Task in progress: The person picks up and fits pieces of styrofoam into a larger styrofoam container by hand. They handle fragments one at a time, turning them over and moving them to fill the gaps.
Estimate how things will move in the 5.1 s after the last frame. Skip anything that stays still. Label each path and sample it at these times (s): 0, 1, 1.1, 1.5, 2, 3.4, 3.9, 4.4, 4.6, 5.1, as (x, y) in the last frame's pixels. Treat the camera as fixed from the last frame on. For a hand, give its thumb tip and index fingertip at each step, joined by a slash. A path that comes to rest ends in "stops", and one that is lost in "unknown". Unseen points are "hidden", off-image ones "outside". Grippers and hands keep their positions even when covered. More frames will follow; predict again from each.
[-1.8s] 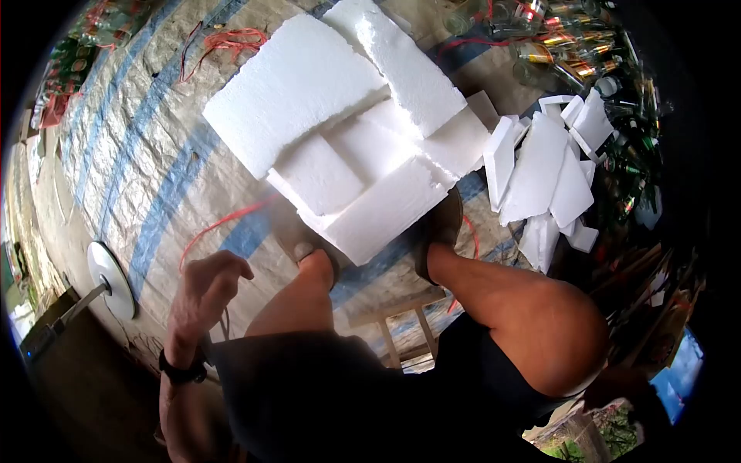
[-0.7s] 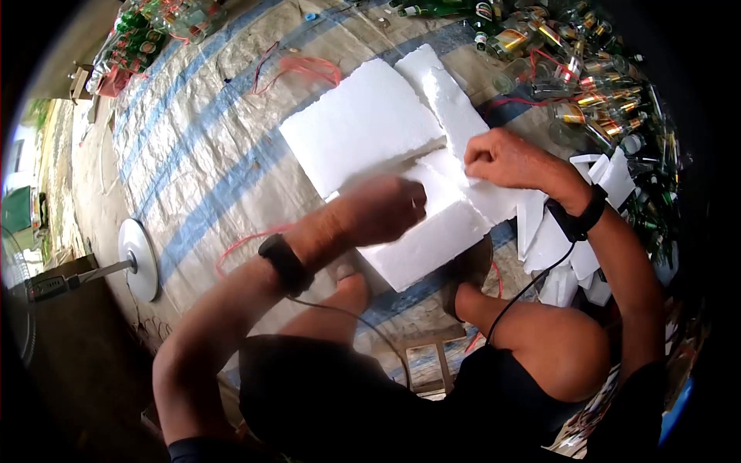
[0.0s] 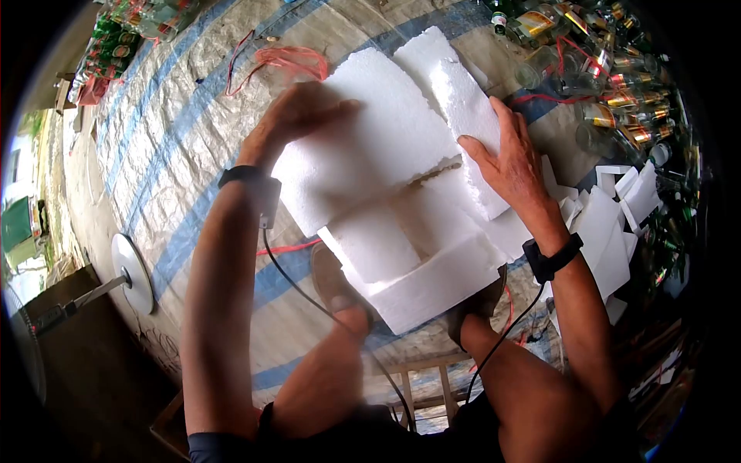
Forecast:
large wide styrofoam slab: (361, 141) (365, 145) (364, 145) (367, 151) (370, 151) (341, 140) stops
long thick jagged styrofoam piece: (472, 133) (473, 135) (477, 135) (477, 142) (474, 137) (479, 135) (505, 153) (504, 170) stops
broad tapered styrofoam sheet: (595, 231) (595, 231) (595, 231) (595, 231) (595, 231) (595, 231) (595, 231) (581, 246) (580, 243) (580, 249)
left hand: (365, 110)/(332, 108) (353, 108)/(333, 109) (350, 108)/(338, 113) (330, 98)/(349, 98) (369, 127)/(338, 89) (440, 159)/(465, 130) (448, 157)/(470, 132) (442, 155)/(467, 132) stops
right hand: (465, 137)/(496, 98) (464, 152)/(491, 99) (467, 152)/(492, 100) (469, 155)/(493, 103) (471, 154)/(493, 106) (471, 156)/(489, 114) (499, 169)/(522, 135) (591, 239)/(610, 245) (586, 239)/(604, 249) (588, 249)/(591, 258)

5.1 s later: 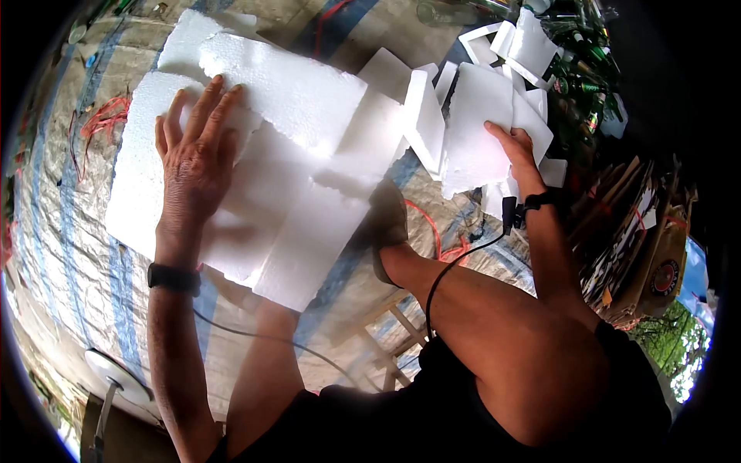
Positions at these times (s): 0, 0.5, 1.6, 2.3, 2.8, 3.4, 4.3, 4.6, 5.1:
broad tapered styrofoam sheet: (477, 127) (487, 134) (458, 143) (298, 252) (294, 259) (295, 256) (516, 130) stops
long rectangular styrofoam strip: (424, 120) (424, 120) (424, 120) (424, 120) (424, 120) (424, 120) (424, 120) (426, 126) (479, 137)
right hand: (486, 123)/(498, 131) (505, 127)/(511, 133) (508, 122)/(492, 110) (364, 252)/(350, 232) (363, 260)/(348, 240) (370, 260)/(356, 237) (494, 128)/(491, 120) (444, 140)/(441, 101) (499, 143)/(493, 140)

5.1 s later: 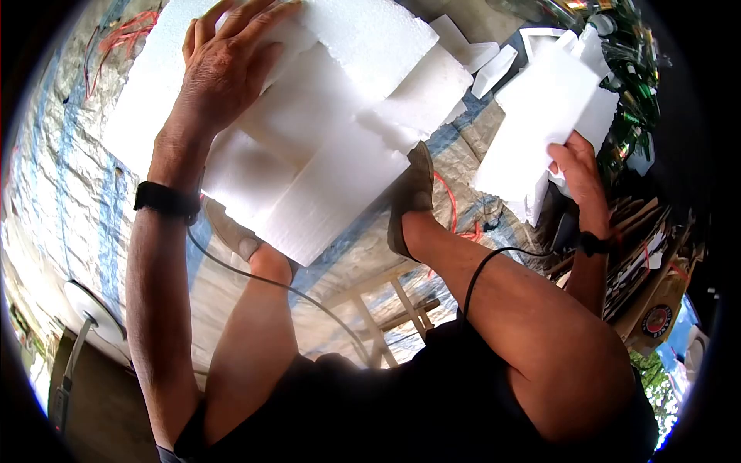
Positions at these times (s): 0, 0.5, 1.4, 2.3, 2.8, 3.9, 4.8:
long rectangular styrofoam strip: (537, 125) (403, 157) (385, 151) stops
small square styrofoam piece: (494, 71) (494, 71) (494, 71) (494, 71) (501, 76) (495, 60) (276, 135)
left hand: (267, 37)/(299, 2) (265, 52)/(291, 4) unknown
right hand: (547, 138)/(541, 134) (431, 177)/(427, 184) (406, 167)/(415, 188) (505, 110)/(510, 98) (513, 74)/(516, 46) (530, 93)/(512, 83) (324, 125)/(357, 134)

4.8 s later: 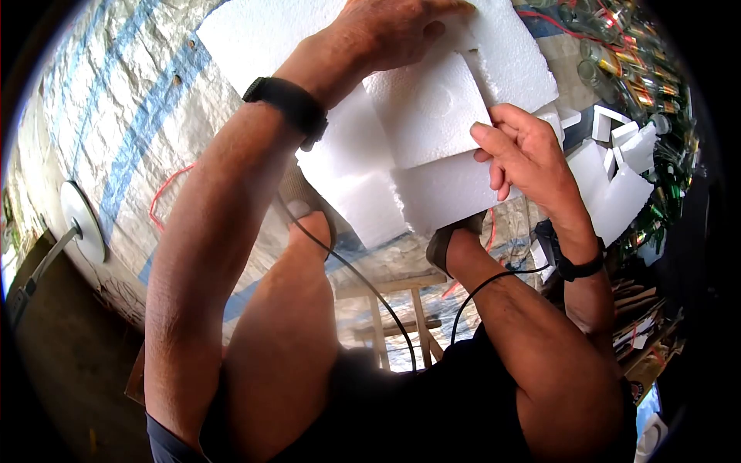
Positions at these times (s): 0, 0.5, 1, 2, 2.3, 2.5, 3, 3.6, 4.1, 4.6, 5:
right hand: (475, 124)/(487, 144) (465, 131)/(480, 147) (460, 130)/(484, 142) (471, 175)/(486, 129) (470, 175)/(487, 131) (474, 156)/(485, 116) (478, 149)/(483, 108) (492, 197)/(498, 135) (519, 191)/(497, 145) (515, 189)/(493, 143) (516, 178)/(495, 146)

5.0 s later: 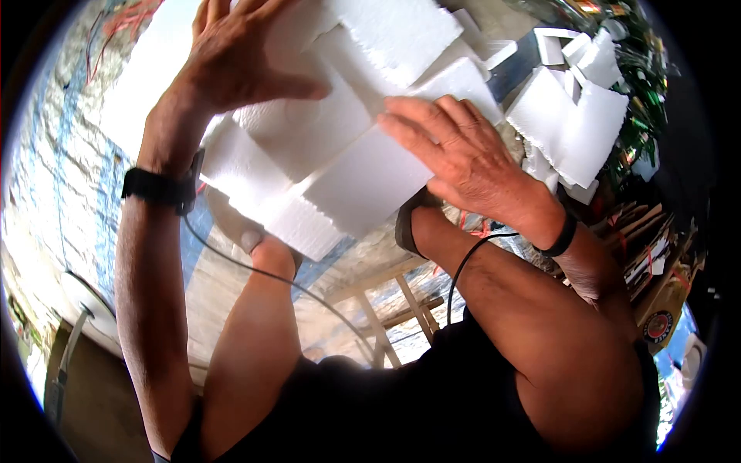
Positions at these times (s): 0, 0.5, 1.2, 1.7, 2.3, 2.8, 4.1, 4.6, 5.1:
broad tapered styrofoam sheet: (592, 133) (592, 133) (601, 127) (585, 125) (591, 139) (613, 108) (231, 180) (227, 175) (192, 147)
left hand: (301, 78)/outside (287, 81)/outside (288, 79)/outside (312, 83)/outside (305, 81)/outside (300, 72)/outside (150, 194)/(179, 200) (156, 191)/(176, 209) (111, 222)/(117, 199)
right hand: (437, 142)/(393, 117) (430, 149)/(402, 118) (586, 118)/(593, 122) (571, 133)/(605, 153) (586, 150)/(609, 163) (632, 144)/(622, 138) (303, 172)/(323, 154) (306, 172)/(327, 149) (295, 212)/(321, 120)

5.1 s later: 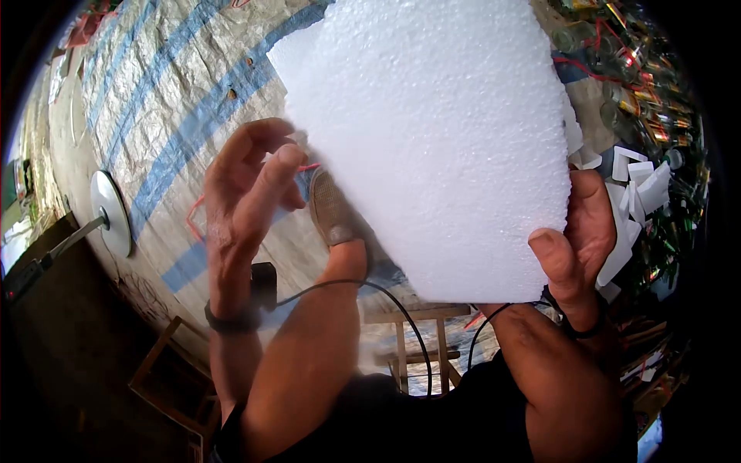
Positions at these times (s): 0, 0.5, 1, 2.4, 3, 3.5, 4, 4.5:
broad tapered styrofoam sheet: (434, 139) (444, 126) (442, 126) (394, 179) (410, 180) (397, 197) (405, 201) (404, 174)
left hand: (299, 143)/(286, 127) (358, 157)/(341, 123) (352, 160)/(345, 141) (290, 107)/(283, 95) (277, 117)/(252, 92) (352, 138)/(292, 95) (360, 135)/(303, 95) (360, 139)/(318, 94)
right hand: (535, 230)/(552, 187) (518, 231)/(552, 184) (512, 210)/(519, 167) (510, 230)/(498, 205) (493, 233)/(490, 226) (470, 243)/(474, 246) (469, 247)/(476, 258) (474, 257)/(487, 270)

